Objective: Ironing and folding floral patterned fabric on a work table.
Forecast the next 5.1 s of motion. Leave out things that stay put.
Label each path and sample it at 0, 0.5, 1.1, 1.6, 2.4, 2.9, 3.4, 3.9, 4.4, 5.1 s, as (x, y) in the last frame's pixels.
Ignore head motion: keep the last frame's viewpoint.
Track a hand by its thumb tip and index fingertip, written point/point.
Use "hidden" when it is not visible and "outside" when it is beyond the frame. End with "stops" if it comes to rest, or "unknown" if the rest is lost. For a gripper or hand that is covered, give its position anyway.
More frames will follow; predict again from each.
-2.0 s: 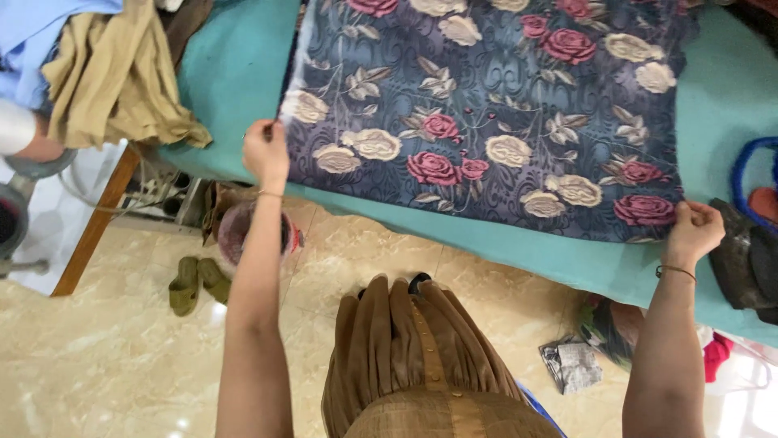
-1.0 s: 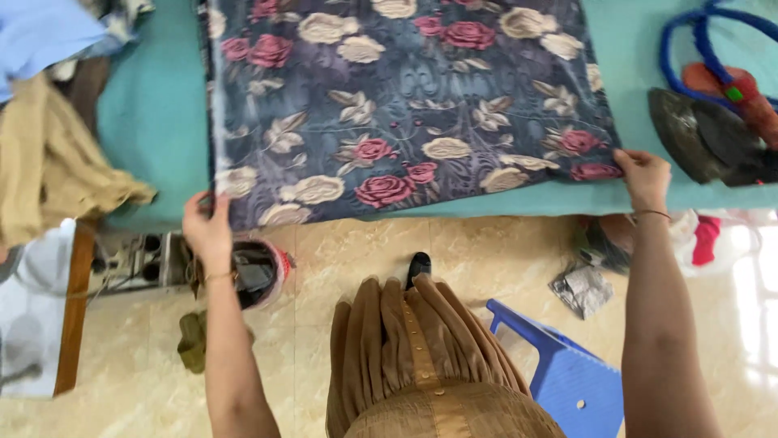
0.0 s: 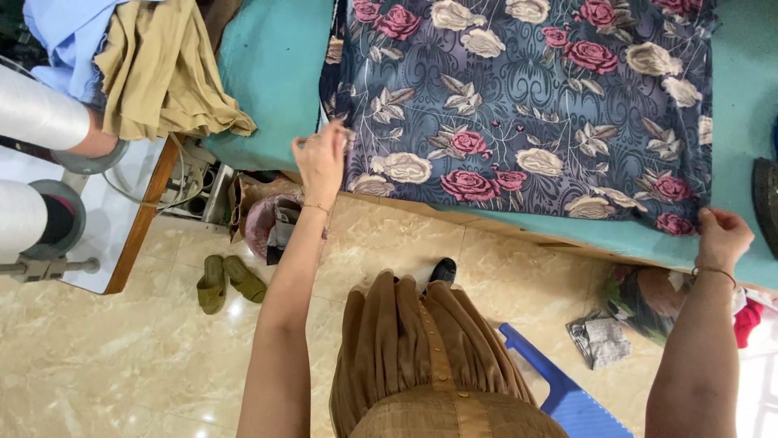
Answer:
blue floral patterned fabric: (523, 109) (519, 108) (518, 95) (514, 98) (535, 85) (543, 36) outside (514, 45) (532, 93) (541, 102)
left hand: (342, 129)/(338, 125) (316, 119)/(309, 120) (301, 136)/(298, 140) (292, 133)/(283, 130) (264, 70)/(265, 76) unknown
right hand: (704, 210)/(709, 208) (702, 205)/(710, 202) (687, 197)/(691, 196) (695, 207)/(689, 206) (771, 196)/(762, 196) unknown

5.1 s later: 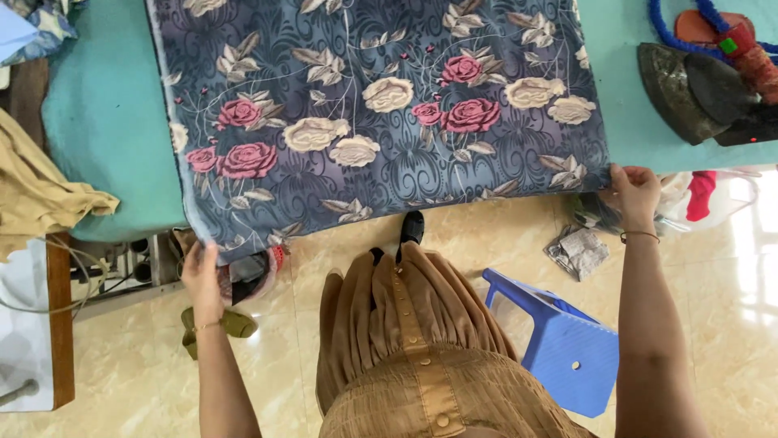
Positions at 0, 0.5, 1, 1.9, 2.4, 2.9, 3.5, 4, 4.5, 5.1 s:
blue floral patterned fabric: (383, 109) (363, 124) (327, 106) (300, 79) stops
steam iron with red handle and blue hose: (711, 92) (711, 92) (711, 92) (659, 119) (597, 113) (510, 58) (507, 52) outside (484, 25) outside
left hand: (208, 246)/(203, 240) (193, 255)/(198, 252) (297, 216)/(285, 208) (437, 166)/(429, 145) (432, 168)/(426, 147) (449, 182)/(443, 160) (447, 184)/(439, 157) (444, 182)/(437, 165) (442, 181)/(435, 165) (431, 176)/(415, 155)
right hand: (614, 168)/(622, 171) (610, 186)/(627, 183) (500, 149)/(511, 126) (634, 118)/(670, 85) (563, 98)/(599, 85) (491, 31)/(524, 33) (471, 54)/(503, 56) outside (433, 81)/(459, 62) outside

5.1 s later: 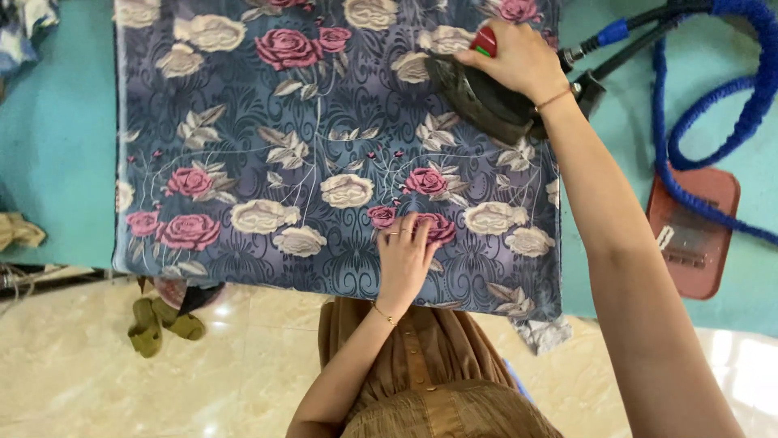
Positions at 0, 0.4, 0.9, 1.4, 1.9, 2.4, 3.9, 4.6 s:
steam iron with red handle and blue hose: (501, 88) (509, 151) (522, 105) (522, 62) (550, 58) (482, 111) (689, 251) (683, 251)
left hand: (437, 244)/(425, 221) (432, 238)/(416, 218) (55, 373)/outside (332, 304)/(331, 290) (437, 257)/(429, 231) (462, 261)/(458, 225) (432, 225)/(407, 208) (406, 215)/(398, 212)
right hand: (457, 64)/(483, 45) (465, 134)/(489, 112) (483, 76)/(514, 58) (502, 33)/(534, 19) (539, 32)/(555, 22) (451, 94)/(493, 80) (683, 223)/(718, 231) (673, 226)/(718, 237)

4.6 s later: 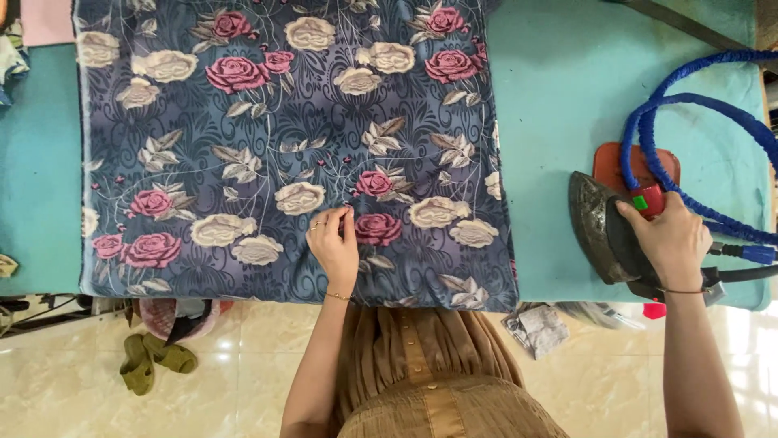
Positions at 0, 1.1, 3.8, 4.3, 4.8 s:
blue floral patterned fabric: (292, 152) (187, 115) (227, 106) (227, 115) (206, 120)
steam iron with red handle and blue hose: (632, 234) (509, 175) stops
left hand: (355, 215)/(348, 212) outside (231, 93)/(209, 60) outside (37, 121)/outside
right hand: (618, 209)/(662, 217) (392, 158)/(398, 121) (415, 104)/(432, 90) (470, 47)/(477, 44) (546, 60)/(566, 35)

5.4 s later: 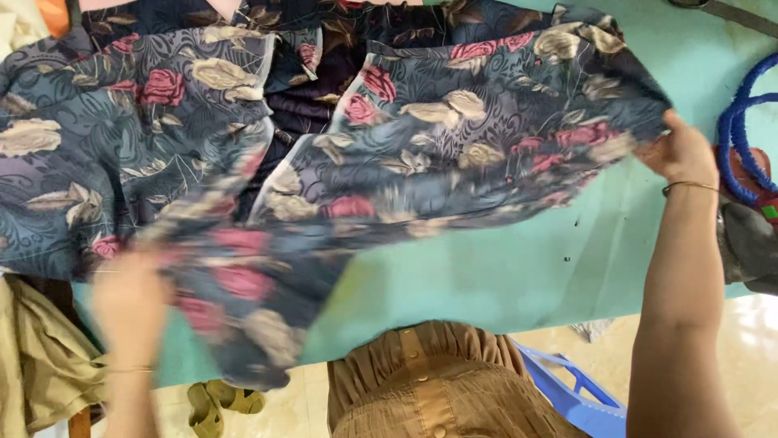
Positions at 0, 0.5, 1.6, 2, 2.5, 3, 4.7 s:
blue floral patterned fabric: (334, 152) (300, 140) (289, 142) (311, 148) (304, 148) (279, 154) (260, 58)
right hand: (666, 111)/(651, 109) outside (575, 98)/(578, 98) (577, 187)/(564, 172) (727, 107)/(720, 81) (670, 103)/(665, 100) outside

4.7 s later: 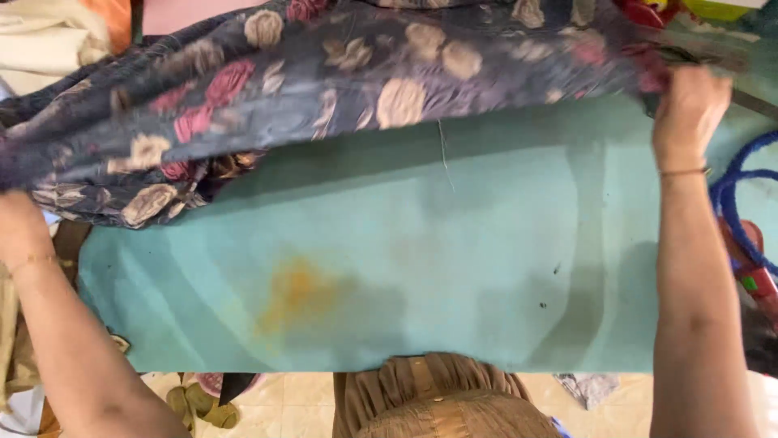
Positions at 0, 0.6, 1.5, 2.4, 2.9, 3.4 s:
blue floral patterned fabric: (316, 85) (342, 142) (341, 170) (361, 170) (381, 156) (360, 147)
left hand: (19, 210)/(21, 207) (90, 253)/(115, 231) (295, 190)/(280, 168) (277, 160)/(272, 158) (319, 144)/(306, 127) (232, 281)/(229, 274)
right hand: (680, 99)/(671, 91) (583, 222)/(579, 218) (602, 160)/(617, 149) (608, 118)/(618, 115) unknown

